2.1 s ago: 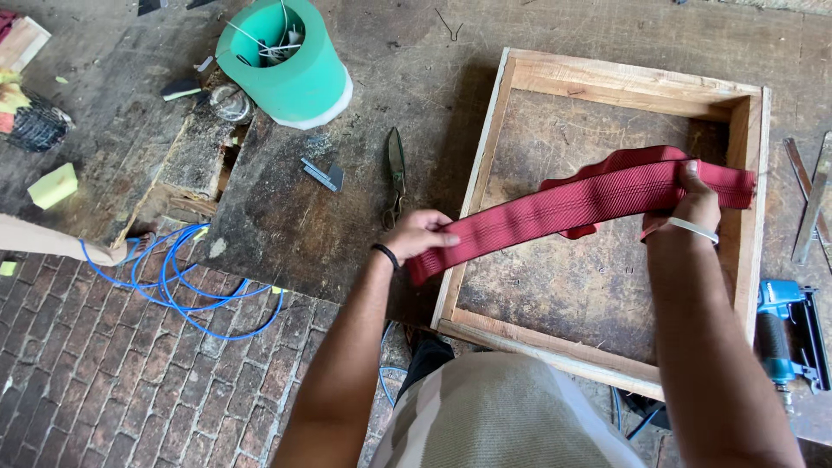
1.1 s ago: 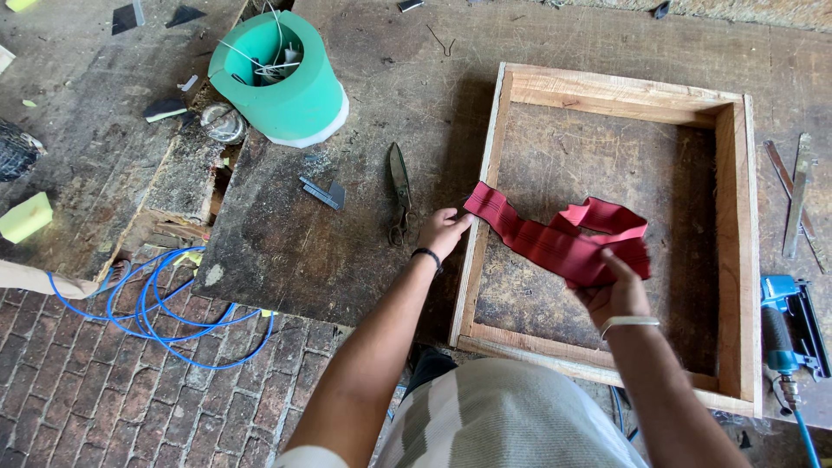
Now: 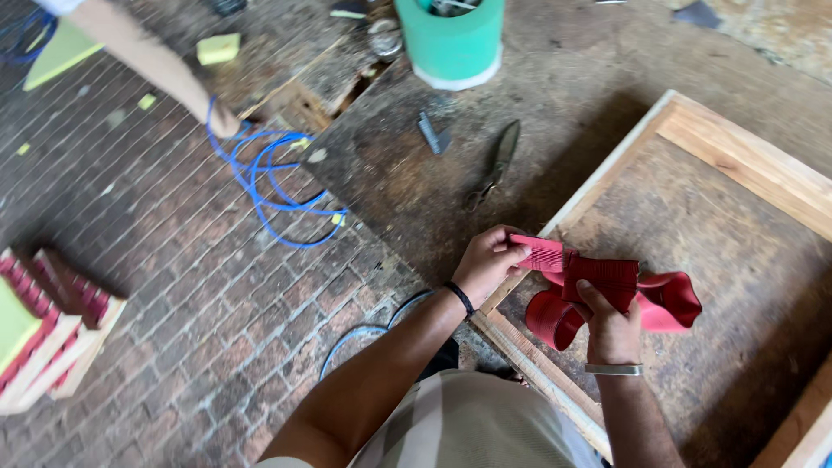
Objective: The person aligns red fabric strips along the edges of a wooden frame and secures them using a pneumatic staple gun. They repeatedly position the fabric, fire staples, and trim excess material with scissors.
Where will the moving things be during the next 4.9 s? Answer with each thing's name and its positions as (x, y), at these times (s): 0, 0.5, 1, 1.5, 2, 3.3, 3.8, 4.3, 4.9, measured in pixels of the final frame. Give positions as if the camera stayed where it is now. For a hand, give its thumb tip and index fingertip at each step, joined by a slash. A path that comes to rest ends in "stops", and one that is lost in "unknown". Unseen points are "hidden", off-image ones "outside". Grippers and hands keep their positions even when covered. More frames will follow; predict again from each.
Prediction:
red webbing strip: (601, 283) (544, 279) (469, 267) (449, 274) (415, 283) (472, 283) (479, 327) (501, 389) outside
left hand: (526, 248)/(528, 244) (478, 280)/(480, 265) (404, 258)/(399, 232) (384, 264)/(374, 245) (397, 272)/(381, 243) (314, 269)/(304, 258) (457, 293)/(467, 284) (507, 366)/(492, 353) outside
right hand: (585, 284)/(590, 270) (467, 282)/(480, 245) (390, 314)/(383, 244) (373, 316)/(364, 245) (404, 273)/(399, 258) (533, 220)/(499, 220) (490, 299)/(464, 299) (529, 385)/(550, 402) outside

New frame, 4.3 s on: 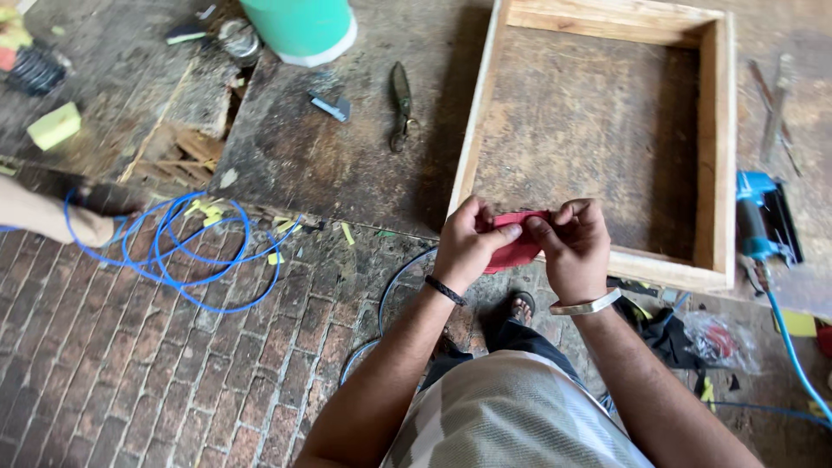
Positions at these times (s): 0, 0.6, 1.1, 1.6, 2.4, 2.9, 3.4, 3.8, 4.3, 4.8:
red webbing strip: (516, 243) (623, 293) (713, 305) (690, 301) (682, 276) (661, 279) (693, 237) (740, 172) (703, 153) (710, 134)
blue pneumatic staple gun: (762, 218) (762, 218) (762, 218) (762, 218) (762, 218) (762, 218) (762, 218) (762, 218) (778, 256) (821, 50)
left hand: (510, 226)/(492, 224) (636, 274)/(639, 250) (716, 286)/(721, 276) (685, 258)/(684, 256) (671, 242)/(667, 237) (703, 257)/(699, 251) (711, 165)/(708, 160) (734, 40)/(729, 39) (716, 12)/(704, 18) (717, 14)/(705, 17)
right hand: (535, 221)/(557, 220) (646, 262)/(649, 247) (712, 285)/(714, 280) (698, 266)/(696, 259) (624, 288)/(627, 279) (659, 290)/(648, 277) (674, 287)/(666, 273) (746, 206)/(748, 205) (757, 278)/(796, 252) (810, 44)/(817, 52)

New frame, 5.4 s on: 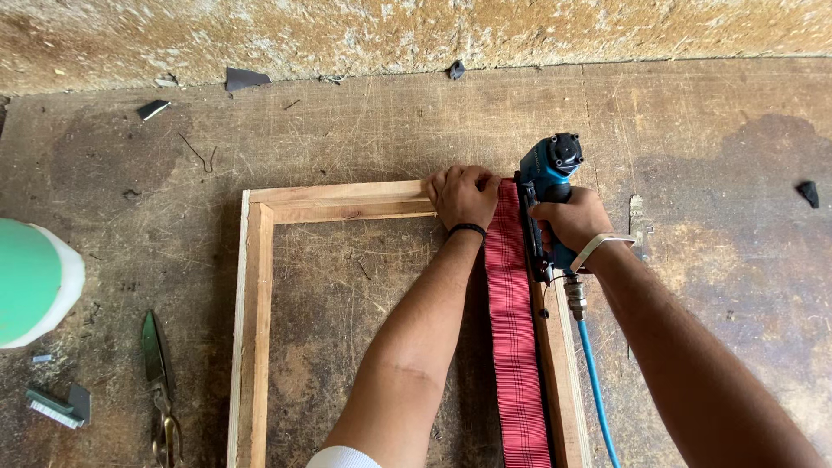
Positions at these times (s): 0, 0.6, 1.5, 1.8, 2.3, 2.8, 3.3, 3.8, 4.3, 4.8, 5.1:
red webbing strip: (514, 325) (514, 322) (508, 330) (508, 330) (508, 330) (508, 330) (508, 330) (515, 401) (513, 419) (526, 404) (525, 401)
blue pneumatic staple gun: (549, 198) (532, 196) (530, 210) (537, 201) (508, 198) (536, 218) (611, 368) (623, 429) (625, 464) stops
left hand: (496, 180)/(487, 182) (476, 181)/(479, 170) (441, 186)/(445, 157) (441, 188)/(446, 157) (443, 188)/(447, 158) (441, 187)/(447, 159) (448, 251)/(440, 233) (518, 410)/(520, 397) (514, 437)/(534, 419) (525, 403)/(544, 412) (531, 445)/(542, 464)
right hand: (532, 216)/(537, 217) (520, 214)/(526, 218) (516, 218)/(521, 220) (523, 210)/(529, 213) (501, 212)/(509, 217) (520, 225)/(527, 231) (592, 383)/(616, 350) (591, 424)/(601, 399) outside outside outside/(553, 458)

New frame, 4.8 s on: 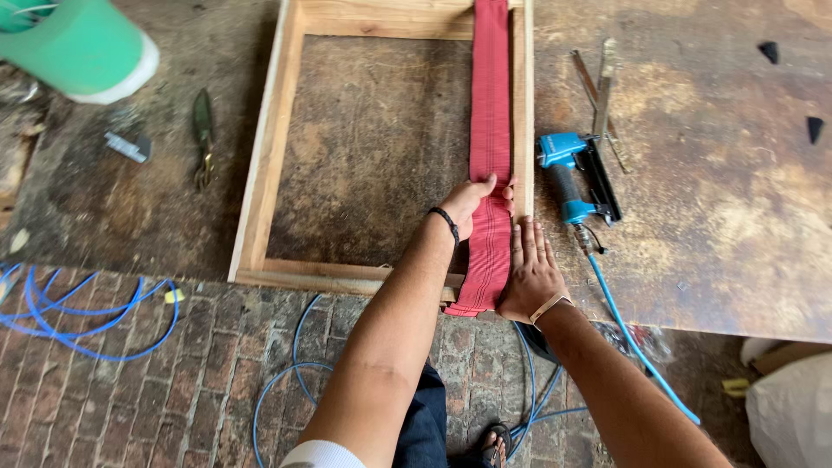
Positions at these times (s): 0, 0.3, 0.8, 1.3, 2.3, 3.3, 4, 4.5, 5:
red webbing strip: (490, 149) (489, 144) (477, 184) (466, 195) (490, 160) (480, 163) (482, 169) (489, 171) (469, 174)
blue pneumatic staple gun: (576, 175) (576, 175) (576, 175) (576, 175) (579, 159) (532, 325) (503, 322) (490, 317) (521, 305)
left hand: (495, 177)/(511, 183) (498, 220)/(506, 236) (479, 289)/(490, 307) (470, 312)/(480, 330) (486, 304)/(475, 312) (484, 301)/(470, 311) (489, 303)/(474, 317) (485, 301)/(483, 306) (485, 293)/(493, 297)
right hand: (502, 291)/(521, 221) (502, 269)/(512, 209) (489, 285)/(514, 212) (483, 279)/(507, 207) (553, 208)/(587, 161) (521, 356)/(526, 355) (496, 352)/(499, 340) (482, 350)/(486, 338) (512, 332)/(521, 316)

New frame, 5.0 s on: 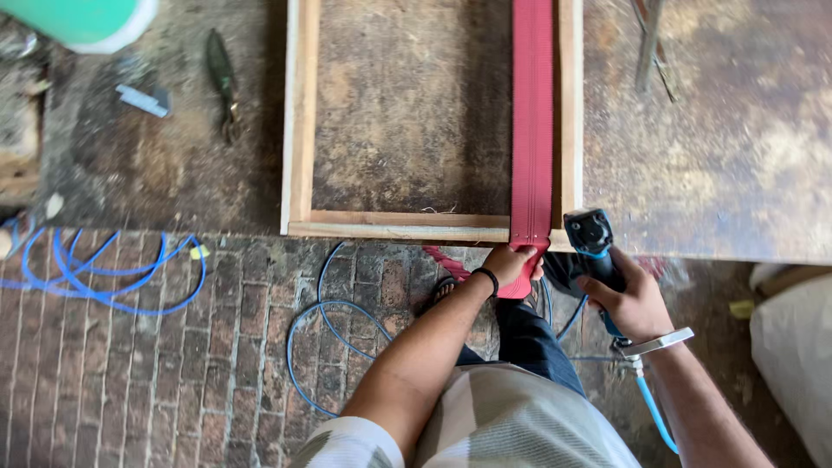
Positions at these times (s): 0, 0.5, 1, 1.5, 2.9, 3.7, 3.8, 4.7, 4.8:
red webbing strip: (532, 124) (532, 81) (532, 81) (532, 81) (532, 81) (532, 81) (532, 81) (539, 165) (539, 172)
blue pneumatic staple gun: (595, 257) (537, 144) (519, 128) (541, 144) (562, 140) stops
large brass-handled scissors: (224, 86) (224, 86) (224, 86) (224, 86) (262, 160) (436, 200) (465, 203) (617, 268) (603, 263)
left hand: (539, 244)/(545, 247) (465, 279)/(463, 274) (410, 284)/(407, 277) (334, 215)/(339, 210) (269, 150)/(273, 162) (470, 230)/(484, 223) (493, 228)/(509, 217) (527, 271)/(509, 264) (529, 272)/(514, 268)
right hand: (582, 283)/(588, 267) (534, 176)/(519, 143) (512, 162)/(505, 129) (534, 171)/(533, 148) (291, 188)/(285, 154) (444, 255)/(446, 256) (473, 258)/(473, 256) (646, 284)/(642, 286) (628, 276)/(620, 278)

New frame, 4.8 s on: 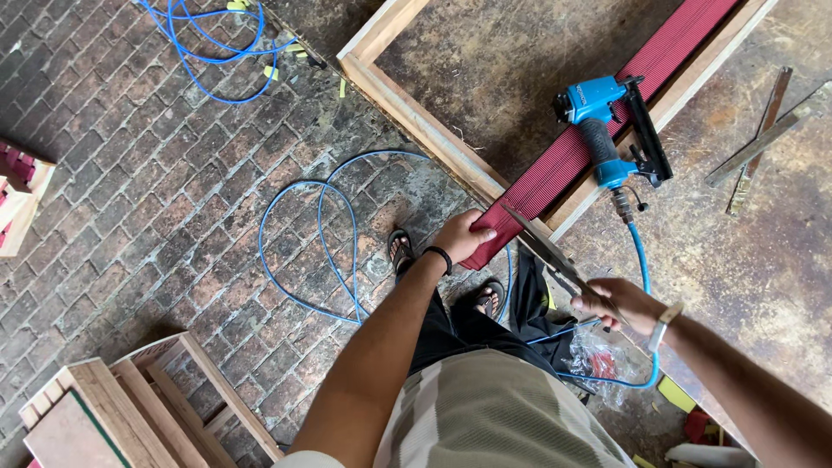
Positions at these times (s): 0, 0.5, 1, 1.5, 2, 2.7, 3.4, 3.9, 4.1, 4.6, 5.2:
red webbing strip: (572, 153) (575, 154) (619, 96) stops
red webbing offcut: hidden hidden (480, 263) (472, 251) (485, 227) (467, 226) (467, 223) (462, 209) (458, 209) (456, 211) (448, 209)
blue pneumatic staple gun: (608, 127) (608, 127) (608, 127) (608, 127) (608, 127) (555, 245) (514, 263) (507, 247) (510, 245) (529, 273) (575, 202)
large brass-handled scissors: (566, 269) (559, 255) (560, 244) (731, 235) (724, 233) stops
left hand: (496, 232)/(489, 225) (498, 234)/(488, 226) (490, 240)/(478, 259) (502, 213)/(510, 196) (513, 203)/(507, 202) (497, 215)/(490, 209) (503, 209)/(499, 200) (486, 186)/(486, 191) (486, 189)/(483, 193) (483, 189)/(482, 194) (484, 181)/(477, 193)
right hand: (580, 298)/(574, 301) (574, 290)/(586, 301) (566, 282)/(571, 284) (689, 262)/(695, 279) (617, 201)/(631, 185) (535, 243)/(545, 252) (499, 255)/(500, 261) (490, 238)/(490, 251) (493, 237)/(493, 249) (514, 262)/(514, 270) (544, 216)/(601, 194)

